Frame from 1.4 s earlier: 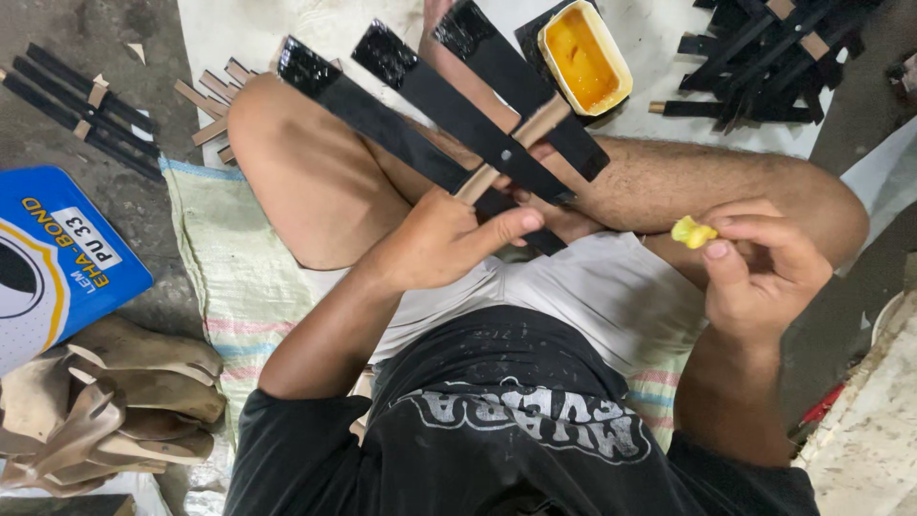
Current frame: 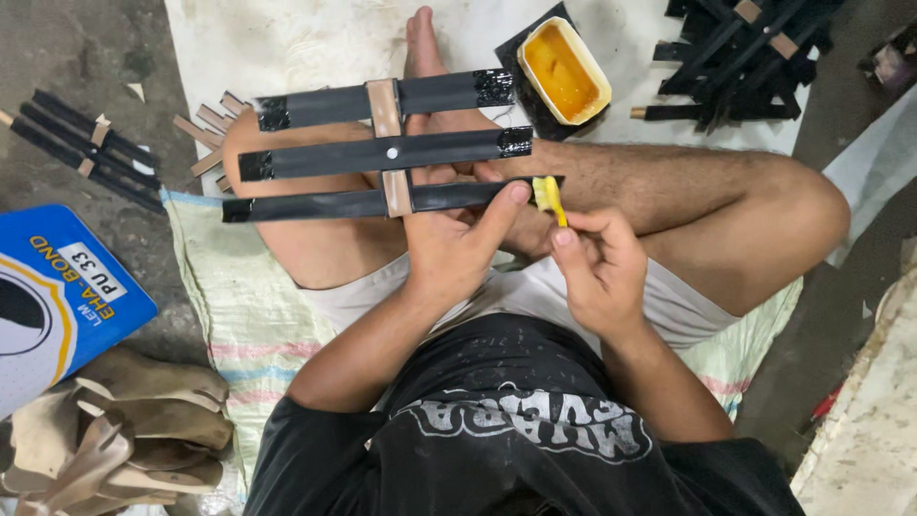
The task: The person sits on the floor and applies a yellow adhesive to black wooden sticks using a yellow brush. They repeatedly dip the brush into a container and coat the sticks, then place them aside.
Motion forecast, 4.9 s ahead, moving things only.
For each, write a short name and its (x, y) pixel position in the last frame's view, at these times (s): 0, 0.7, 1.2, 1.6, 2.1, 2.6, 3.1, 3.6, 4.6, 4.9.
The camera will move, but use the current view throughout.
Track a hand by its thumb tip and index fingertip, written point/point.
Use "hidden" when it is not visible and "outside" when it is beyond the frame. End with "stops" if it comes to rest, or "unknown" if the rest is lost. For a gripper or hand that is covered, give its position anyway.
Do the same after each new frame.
black and tan three-strap sandal upper: (391, 152) (410, 149) (567, 232) (587, 229) (603, 196) (602, 200) (611, 217) (617, 230) (616, 212) (620, 222)
yellow glue brush: (556, 209) (607, 174) (695, 201) (731, 205) (754, 218) (757, 229) (742, 325) (748, 333) (772, 224) (782, 230)
left hand: (512, 194)/(422, 103) (521, 211)/(450, 119) (546, 303)/(552, 216) (533, 201)/(535, 181) (533, 240)/(543, 241) (534, 256)/(537, 249) (541, 257)/(542, 256) (540, 273)/(544, 251) (545, 215)/(540, 196) (550, 228)/(555, 192)
right hand: (563, 237)/(568, 225) (610, 188)/(615, 183) (621, 227)/(632, 206) (643, 229)/(658, 214) (654, 219)/(675, 214) (656, 224)/(677, 218) (653, 250)/(673, 255) (660, 256)/(678, 266) (671, 207)/(695, 199) (673, 217)/(689, 204)

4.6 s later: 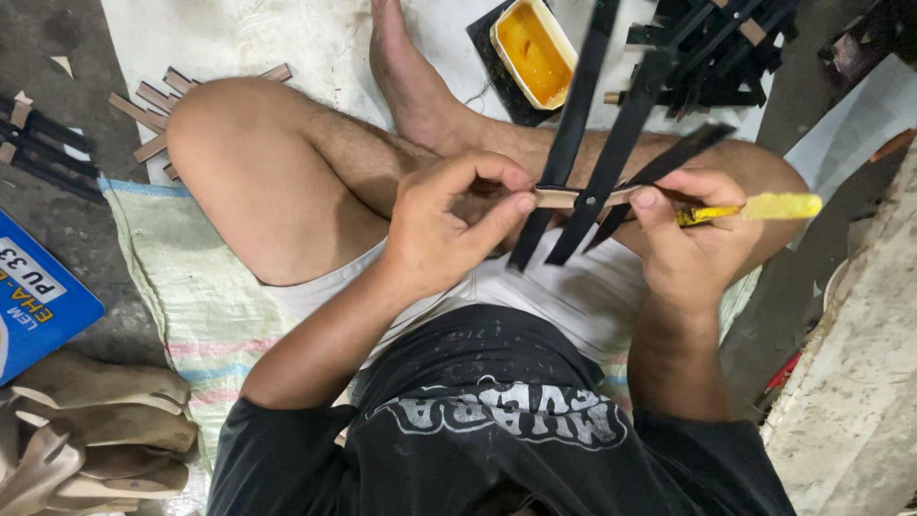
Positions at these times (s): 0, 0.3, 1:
black and tan three-strap sandal upper: (590, 199) (595, 210) (570, 226)
yellow glue brush: (741, 211) (750, 216) (718, 230)
left hand: (520, 203)/(514, 183) (526, 216)/(530, 180) (527, 185)/(529, 170)
right hand: (644, 193)/(667, 186) (646, 204)/(661, 190) (621, 218)/(638, 203)

